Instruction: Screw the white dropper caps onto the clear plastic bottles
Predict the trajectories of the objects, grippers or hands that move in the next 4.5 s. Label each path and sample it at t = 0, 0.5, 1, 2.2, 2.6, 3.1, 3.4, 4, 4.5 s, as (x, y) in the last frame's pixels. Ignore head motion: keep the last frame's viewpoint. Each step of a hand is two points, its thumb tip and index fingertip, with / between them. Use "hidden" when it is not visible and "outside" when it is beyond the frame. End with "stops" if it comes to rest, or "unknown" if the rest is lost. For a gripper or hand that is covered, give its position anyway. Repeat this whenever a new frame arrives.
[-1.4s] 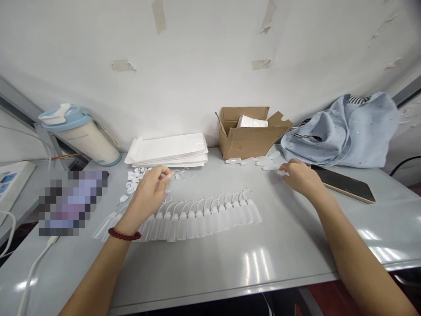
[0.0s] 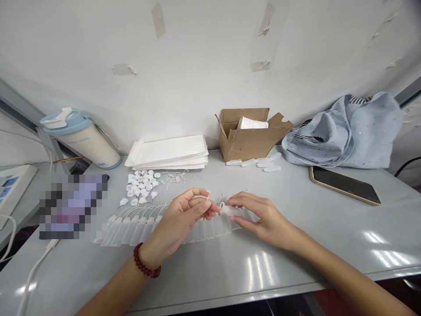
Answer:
clear plastic bottle: (234, 212) (233, 212) (231, 214) (234, 208) (246, 199) (275, 208) (273, 214) hidden hidden
white dropper cap with thin tube: (210, 202) (213, 205) (219, 210) (227, 195) hidden hidden hidden hidden hidden
left hand: (211, 199)/(209, 196) (215, 203)/(213, 199) (224, 215)/(222, 212) (221, 215)/(223, 201) (242, 215)/(248, 201) (277, 218)/(275, 199) (273, 221)/(268, 207) (268, 222)/(267, 209) (266, 220)/(264, 212)
right hand: (233, 218)/(225, 207) (235, 219)/(222, 208) (234, 222)/(225, 210) (233, 215)/(226, 202) (242, 205)/(239, 197) (278, 197)/(278, 209) (279, 204)/(283, 214) (272, 201)/(258, 203) (276, 203)/(256, 201)

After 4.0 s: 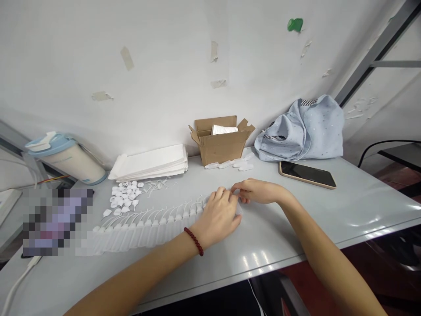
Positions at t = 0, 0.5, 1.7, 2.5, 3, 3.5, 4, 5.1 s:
clear plastic bottle: hidden hidden (244, 167) (246, 170) (246, 170) (246, 170) (212, 186) (193, 211)
white dropper cap with thin tube: hidden hidden hidden hidden hidden (151, 188) (171, 192) (183, 212)
left hand: (239, 214)/(238, 204) (237, 213)/(236, 206) (150, 190)/(157, 189) (155, 193)/(161, 186) (153, 192)/(161, 191) (152, 192)/(157, 190) (169, 192)/(172, 198) (189, 210)/(181, 212)
right hand: (242, 195)/(232, 199) (246, 196)/(231, 197) (245, 169)/(241, 166) (250, 172)/(244, 167) (253, 172)/(245, 167) (248, 172)/(243, 167) (214, 189)/(207, 183) (201, 214)/(185, 207)

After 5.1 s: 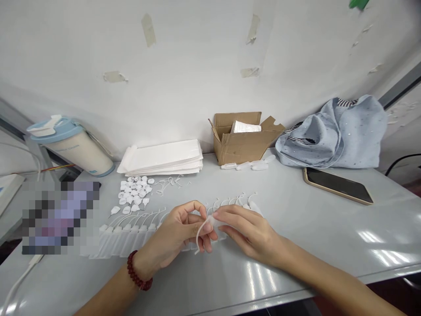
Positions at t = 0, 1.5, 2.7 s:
clear plastic bottle: (220, 223) (228, 216) hidden
white dropper cap with thin tube: (207, 223) (223, 198) hidden
left hand: (216, 221)/(203, 221) (225, 229)/(230, 208) (272, 222)/(266, 211)
right hand: (227, 226)/(212, 218) (234, 216)/(218, 205) (287, 169)/(283, 166)

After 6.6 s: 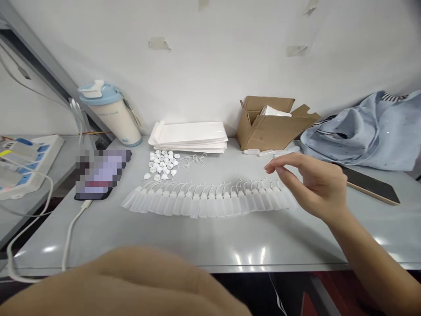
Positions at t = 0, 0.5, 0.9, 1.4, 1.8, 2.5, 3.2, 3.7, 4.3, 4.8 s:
clear plastic bottle: (252, 152) (252, 152) (253, 152) (253, 157) (258, 159) (260, 159) (250, 172) (253, 171) (263, 163) (264, 164)
white dropper cap with thin tube: hidden hidden hidden hidden (207, 158) (220, 161) (238, 166) (243, 161) (254, 152) (255, 154)
right hand: (281, 172)/(271, 173) (286, 163)/(278, 164) (261, 156)/(251, 151) (257, 159)/(250, 157) (260, 163)/(254, 157) (264, 163)/(256, 158) (252, 179)/(247, 170) (254, 178)/(246, 164) (262, 170)/(257, 155) (263, 175)/(259, 156)

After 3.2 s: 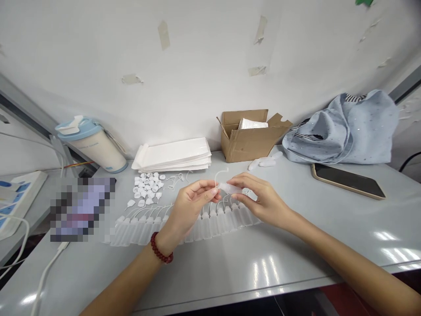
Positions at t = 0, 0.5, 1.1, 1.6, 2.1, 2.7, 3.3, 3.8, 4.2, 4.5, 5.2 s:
clear plastic bottle: (230, 188) (232, 186) (240, 178) (239, 180) (249, 181) (281, 195) (284, 210) (287, 211) (289, 210) (288, 209) (285, 208)
white dropper cap with thin tube: (217, 183) (222, 178) (231, 167) (228, 170) (236, 162) (263, 169) hidden hidden hidden hidden hidden
left hand: (219, 189)/(219, 186) (218, 213)/(223, 207) unknown
right hand: (233, 194)/(227, 186) (235, 193)/(226, 180) (241, 185)/(235, 170) (241, 190)/(234, 172) (246, 185)/(243, 174) (277, 157)/(273, 163) (269, 159)/(266, 164) (267, 160)/(264, 165) (265, 161)/(263, 166) stops

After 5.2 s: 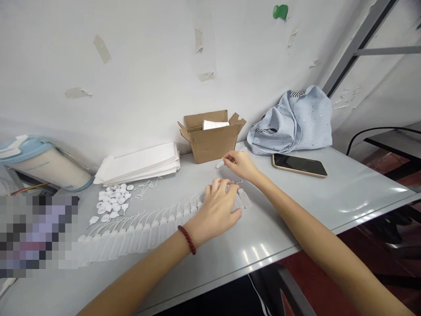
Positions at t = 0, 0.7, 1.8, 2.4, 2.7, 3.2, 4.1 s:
clear plastic bottle: (221, 163) (219, 167) (197, 188) (192, 192) (192, 200) (191, 203) (187, 211)
left hand: (240, 207)/(241, 192) (148, 190)/(157, 185) (166, 205)/(186, 190) (174, 207)/(184, 192) (180, 211)/(191, 194) (195, 215)/(187, 192) (193, 215)/(188, 198)
right hand: (226, 160)/(224, 163) (228, 167)/(215, 168) (198, 191)/(185, 182) (191, 195)/(190, 188) (190, 195)/(188, 188) (191, 191)/(191, 187) (185, 204)/(178, 202)

